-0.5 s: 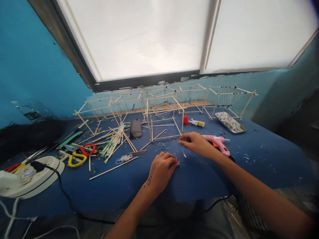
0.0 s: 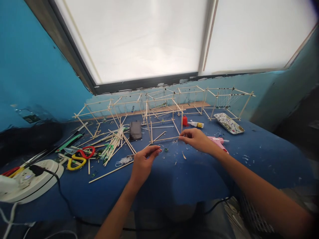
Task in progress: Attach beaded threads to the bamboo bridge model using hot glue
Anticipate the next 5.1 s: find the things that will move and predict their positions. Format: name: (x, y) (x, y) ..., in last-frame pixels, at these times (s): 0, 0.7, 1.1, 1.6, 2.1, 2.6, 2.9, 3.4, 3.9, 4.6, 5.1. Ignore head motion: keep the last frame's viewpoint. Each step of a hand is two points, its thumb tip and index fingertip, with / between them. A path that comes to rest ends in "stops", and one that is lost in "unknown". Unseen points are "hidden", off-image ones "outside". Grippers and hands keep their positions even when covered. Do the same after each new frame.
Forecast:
thin beaded thread: (168, 145) (165, 146) (164, 147) (165, 149) (163, 145) (157, 120) (154, 102) (158, 107) stops
left hand: (160, 150)/(160, 148) (147, 149)/(144, 143) (145, 150)/(144, 149) (144, 162)/(146, 163) (138, 149)/(141, 152) (127, 114)/(127, 117) (131, 98)/(129, 102) (141, 107)/(144, 108) (141, 107)/(143, 108) (139, 108)/(142, 111) (140, 106)/(145, 109)
right hand: (179, 138)/(180, 141) (183, 136)/(185, 140) (185, 136)/(186, 139) (184, 138)/(186, 142) (183, 134)/(185, 138) (181, 107)/(181, 110) (173, 90)/(174, 94) (170, 103)/(174, 106) (176, 102)/(176, 106) (182, 102)/(178, 104) (184, 100)/(179, 102)

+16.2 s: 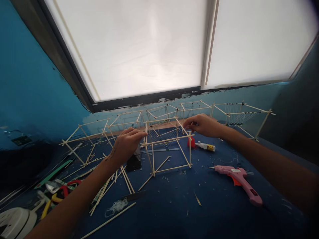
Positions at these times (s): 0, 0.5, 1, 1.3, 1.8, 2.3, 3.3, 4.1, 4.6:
right hand: (188, 127)/(183, 130) (188, 127)/(183, 130) (188, 126)/(183, 130) (188, 126)/(183, 130) (187, 127)/(183, 130) (187, 127)/(183, 130) (204, 170)/(194, 168) (160, 165)/(158, 146) (154, 166)/(148, 150)

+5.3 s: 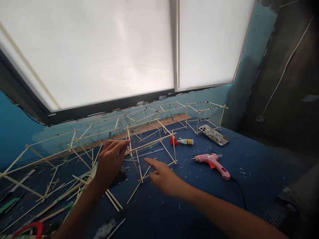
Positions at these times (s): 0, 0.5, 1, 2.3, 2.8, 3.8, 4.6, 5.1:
thin beaded thread: (146, 137) (145, 138) (146, 137) (144, 136) (141, 136) (142, 138) (141, 140) (140, 140)
pink hot glue gun: (211, 160) (212, 160) (211, 160) (175, 109) (148, 109) (150, 118) (148, 122) (148, 123)
right hand: (148, 176)/(141, 159) (216, 169)/(221, 163) (221, 178)/(222, 173) (173, 119)/(179, 120) (148, 119)/(156, 120) (150, 127)/(159, 127) (150, 130)/(159, 132) (150, 131)/(159, 132)

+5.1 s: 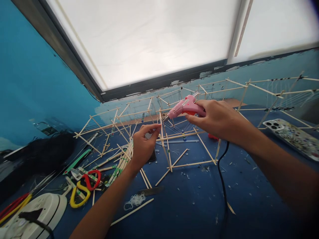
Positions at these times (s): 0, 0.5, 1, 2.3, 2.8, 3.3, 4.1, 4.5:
right hand: (188, 117)/(200, 120) (187, 117)/(198, 121) (186, 118)/(196, 121) (187, 120)/(196, 122) (186, 117)/(191, 117) (186, 118)/(190, 115) stops

